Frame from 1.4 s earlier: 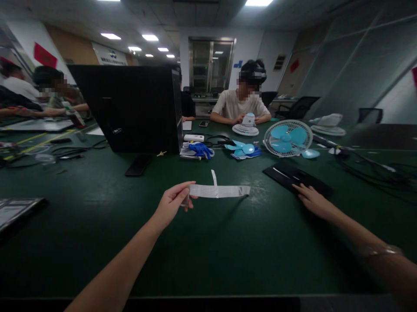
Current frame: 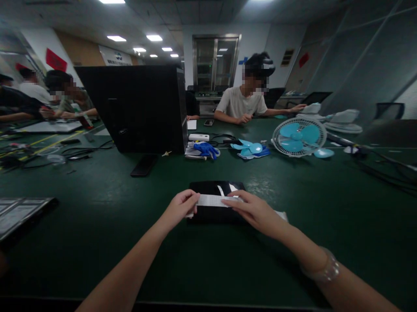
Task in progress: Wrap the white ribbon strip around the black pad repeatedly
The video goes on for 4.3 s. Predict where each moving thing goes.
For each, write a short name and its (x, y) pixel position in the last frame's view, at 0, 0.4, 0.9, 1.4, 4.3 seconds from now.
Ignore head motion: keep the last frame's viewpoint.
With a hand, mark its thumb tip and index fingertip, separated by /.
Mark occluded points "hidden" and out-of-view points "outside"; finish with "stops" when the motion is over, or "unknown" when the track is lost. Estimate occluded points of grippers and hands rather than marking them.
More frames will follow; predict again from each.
white ribbon strip: (231, 202) (231, 209) (231, 211) (231, 211) hidden
left hand: (201, 196)/(200, 202) (203, 208)/(196, 214) (203, 210)/(193, 208) (191, 188)/(190, 191) (195, 197)/(195, 193)
right hand: (239, 208)/(222, 199) (237, 215)/(218, 209) (235, 219)/(218, 210) (228, 224)/(218, 212) unknown

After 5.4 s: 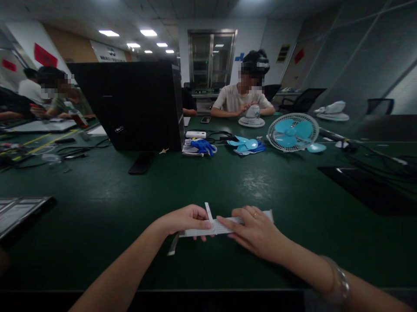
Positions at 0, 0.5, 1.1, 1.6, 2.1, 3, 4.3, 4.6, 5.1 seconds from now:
white ribbon strip: (229, 225) (226, 219) (225, 213) (226, 231) (217, 259) (217, 212) (226, 205) stops
glossy black pad: (368, 190) (360, 186) (333, 181) (236, 183) (212, 195) stops
left hand: (213, 226)/(216, 227) (210, 221)/(211, 218) (210, 217)/(210, 213) (205, 231)/(205, 224) (198, 246)/(200, 238) (206, 214)/(204, 211) (196, 200)/(193, 202) (184, 180)/(187, 184) (185, 181)/(188, 185)
right hand: (233, 235)/(216, 218) (328, 180)/(346, 178) (330, 193)/(325, 185) (249, 204)/(238, 193) (236, 221)/(215, 217) (229, 222)/(213, 205) (234, 210)/(217, 200) (227, 214)/(215, 200) (223, 221)/(215, 196)

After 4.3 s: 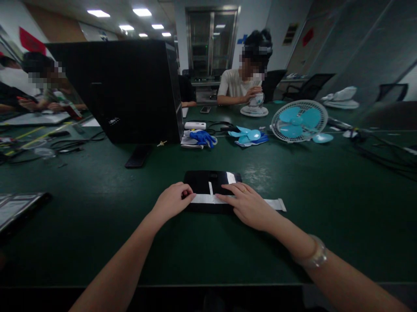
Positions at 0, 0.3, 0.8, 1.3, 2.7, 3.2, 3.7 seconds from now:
white ribbon strip: (226, 199) (226, 200) (226, 200) (234, 197) hidden hidden (319, 162)
glossy black pad: (214, 191) (214, 191) (213, 191) (222, 187) hidden (362, 176) (362, 176)
left hand: (194, 194)/(192, 197) (182, 174)/(186, 178) (182, 176)/(186, 180) (184, 178)/(187, 181) (188, 181)/(190, 183) stops
right hand: (235, 205)/(217, 194) (227, 209)/(215, 195) (223, 216)/(215, 190) (232, 209)/(226, 190) unknown

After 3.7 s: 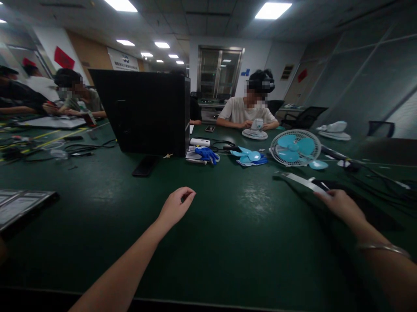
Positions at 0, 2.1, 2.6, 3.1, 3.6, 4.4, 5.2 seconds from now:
white ribbon strip: (314, 187) (217, 193) (231, 212) (238, 249) (237, 240) (229, 217) (228, 219)
glossy black pad: (353, 204) (340, 199) (276, 183) (231, 193) (216, 207) (215, 210) (215, 210)
left hand: (194, 194)/(195, 195) (193, 194)/(196, 190) (200, 199)/(204, 199) (206, 215)/(209, 219) (205, 212)/(206, 215) (202, 213)/(196, 218) (202, 214)/(195, 213)
right hand: (316, 188)/(322, 189) (321, 197)/(337, 200) (276, 196)/(276, 190) (247, 214)/(237, 201) (243, 230)/(228, 217) (239, 225)/(219, 217) (230, 232)/(217, 221)

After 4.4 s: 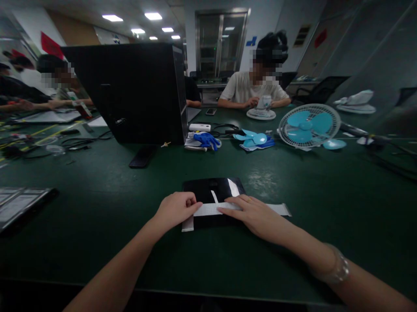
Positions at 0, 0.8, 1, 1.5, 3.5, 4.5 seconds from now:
glossy black pad: (214, 201) (214, 201) (214, 201) (214, 201) hidden (378, 191)
left hand: (201, 204)/(195, 209) (201, 205)/(194, 204) (197, 189)/(190, 196) (189, 182)/(187, 189) stops
right hand: (241, 215)/(219, 208) (231, 223)/(217, 212) (230, 225)/(216, 205) (243, 225)/(230, 192) unknown

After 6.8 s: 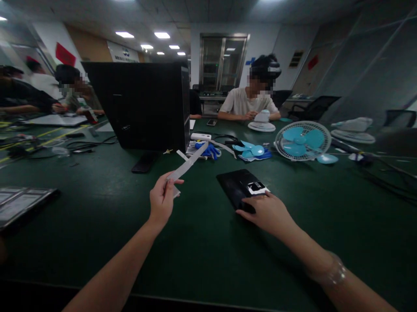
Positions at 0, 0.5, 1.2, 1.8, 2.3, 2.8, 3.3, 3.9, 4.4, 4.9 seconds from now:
white ribbon strip: (195, 156) (213, 166) (213, 178) (225, 210) (225, 218) (224, 216) (225, 215) (226, 215) (238, 205) (261, 190)
glossy black pad: (245, 191) (235, 198) (208, 209) (208, 207) (208, 207) (208, 207) (208, 207) (209, 207) (224, 197) (254, 181)
left hand: (173, 180)/(176, 172) (177, 180)/(182, 175) (185, 183)/(188, 183) (197, 209)/(191, 216) (193, 215)/(183, 223) (195, 219)/(184, 225) (193, 191)/(182, 208) (175, 175)/(173, 193) (171, 178)/(169, 188) (171, 179)/(171, 188)
right hand: (239, 212)/(242, 199) (237, 227)/(232, 202) (235, 231)/(222, 215) (237, 219)/(218, 208) (230, 225)/(212, 218) (230, 223)/(213, 219) (223, 235)/(211, 217) (231, 230)/(222, 198) (242, 217)/(237, 192) (264, 197)/(269, 182)

